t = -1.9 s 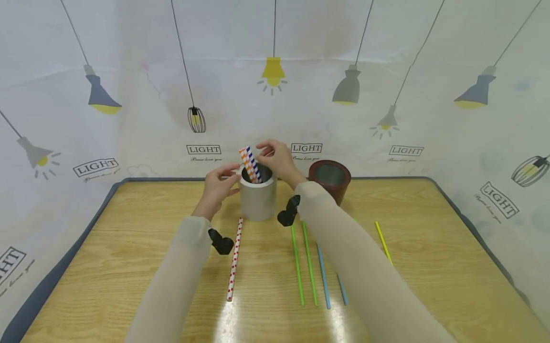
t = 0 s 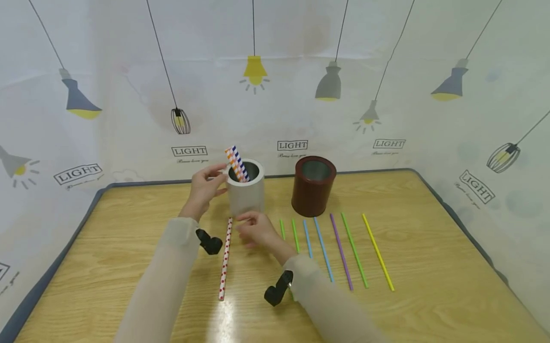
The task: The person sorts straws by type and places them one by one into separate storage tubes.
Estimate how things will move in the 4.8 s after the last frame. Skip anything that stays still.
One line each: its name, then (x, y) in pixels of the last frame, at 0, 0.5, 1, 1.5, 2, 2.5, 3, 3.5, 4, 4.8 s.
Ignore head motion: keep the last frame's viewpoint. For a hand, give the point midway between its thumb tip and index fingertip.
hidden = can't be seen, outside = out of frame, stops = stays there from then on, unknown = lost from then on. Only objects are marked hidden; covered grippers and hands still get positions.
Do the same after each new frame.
white straw with red hearts: (226, 257) (226, 257) (226, 257) (226, 258) (230, 258) (231, 258) (234, 258) (241, 249) (246, 244) (263, 219)
right hand: (239, 221) (232, 225) (231, 226) (230, 227) (233, 229) (231, 229) (230, 230) (240, 220) (245, 214) (266, 188)

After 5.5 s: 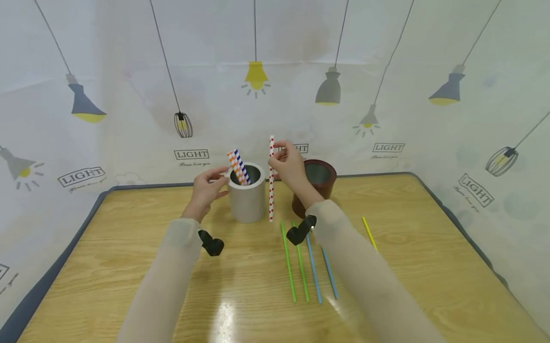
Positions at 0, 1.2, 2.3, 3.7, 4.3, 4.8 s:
white straw with red hearts: (272, 179) (258, 143) (250, 160) (245, 163) stops
left hand: (231, 173) (231, 174) (231, 173) (228, 170) (251, 169) (290, 166)
right hand: (273, 153) (261, 123) (252, 156) (256, 157) (279, 160) (322, 162)

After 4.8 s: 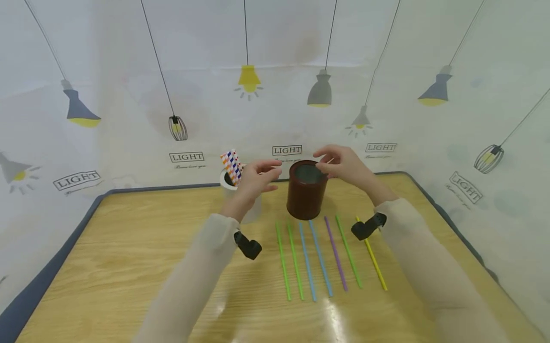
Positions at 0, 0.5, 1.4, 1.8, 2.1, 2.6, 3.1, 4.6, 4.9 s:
yellow plastic straw: (372, 253) (372, 253) (372, 253) (372, 253) (372, 235) (371, 235) (372, 234) (360, 191) (352, 177)
left hand: (282, 167) (293, 166) (296, 173) stops
right hand: (314, 162) (349, 176) (363, 219) (360, 221) (358, 224) (360, 224) (361, 224) (352, 180) (345, 163)

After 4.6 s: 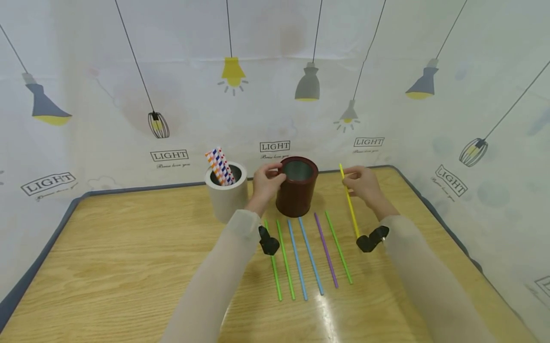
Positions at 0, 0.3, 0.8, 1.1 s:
yellow plastic straw: (350, 203) (341, 186) (326, 154) (323, 137)
right hand: (341, 176) (334, 159) (323, 128) (323, 113)

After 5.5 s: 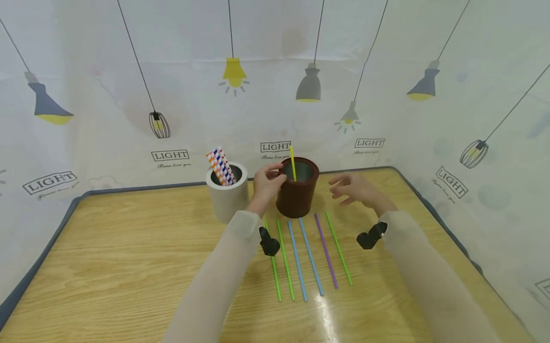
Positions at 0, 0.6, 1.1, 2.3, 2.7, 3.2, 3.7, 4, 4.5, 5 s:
green plastic straw: (339, 248) (339, 248) (339, 248) (341, 247) (344, 246) (346, 244) (346, 233) (345, 224) (339, 202) (329, 174)
right hand: (328, 186) (333, 206) (331, 212) (328, 216) (330, 216) (332, 213) (334, 201) (334, 190) (332, 166) (325, 139)

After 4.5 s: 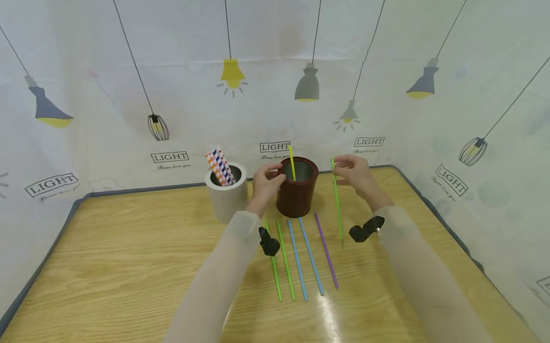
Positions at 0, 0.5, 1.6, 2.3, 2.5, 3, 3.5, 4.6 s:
green plastic straw: (338, 202) (328, 174) (311, 140) (308, 157) (305, 160) (300, 163) (295, 164) (294, 164)
right hand: (331, 165) (323, 139) (314, 113) (307, 141) (304, 147) (299, 153) (297, 152) (319, 166)

